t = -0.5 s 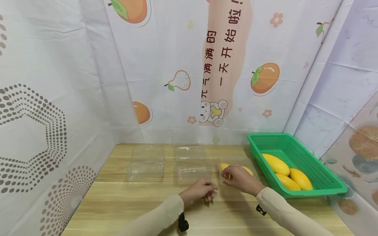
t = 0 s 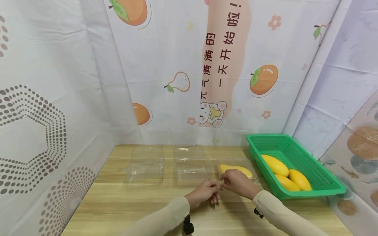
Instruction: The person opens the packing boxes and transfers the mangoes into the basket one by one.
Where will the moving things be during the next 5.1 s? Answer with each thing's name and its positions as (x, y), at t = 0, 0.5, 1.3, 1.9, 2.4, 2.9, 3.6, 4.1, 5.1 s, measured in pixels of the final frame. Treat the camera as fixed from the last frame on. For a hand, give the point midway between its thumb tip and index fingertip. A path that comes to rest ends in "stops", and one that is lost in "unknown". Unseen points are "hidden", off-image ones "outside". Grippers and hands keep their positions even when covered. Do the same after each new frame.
right hand: (222, 185) (222, 186) (224, 184) (225, 184) (224, 184) (223, 180) (225, 182) (236, 176) (231, 147)

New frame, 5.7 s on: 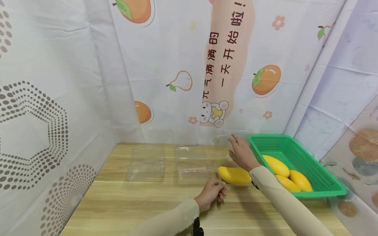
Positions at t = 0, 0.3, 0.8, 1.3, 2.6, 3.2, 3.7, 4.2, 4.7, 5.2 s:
yellow mango: (234, 175) (234, 175) (234, 175) (234, 175) (235, 175) (234, 174) (233, 173) (233, 173) (233, 171) (235, 167)
right hand: (228, 146) (228, 148) (229, 153) (231, 157) (237, 177) (236, 178) (236, 177) (235, 177) (236, 173) (238, 170)

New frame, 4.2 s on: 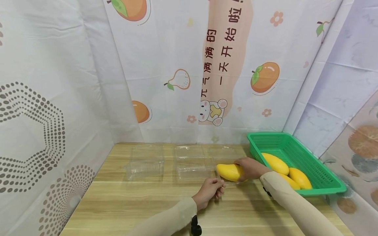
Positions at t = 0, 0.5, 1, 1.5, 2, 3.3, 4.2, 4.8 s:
yellow mango: (232, 172) (232, 170) (233, 166) (236, 161) (240, 155) (259, 148) (273, 148) (284, 150)
right hand: (235, 176) (236, 172) (238, 168) (241, 165) (245, 159) (262, 153) (276, 154) (288, 159)

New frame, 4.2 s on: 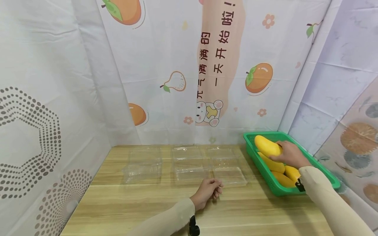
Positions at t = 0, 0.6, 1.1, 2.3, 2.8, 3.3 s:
yellow mango: (268, 147) (279, 149) (287, 152) hidden hidden (284, 158)
right hand: (272, 153) (283, 157) (290, 159) unknown

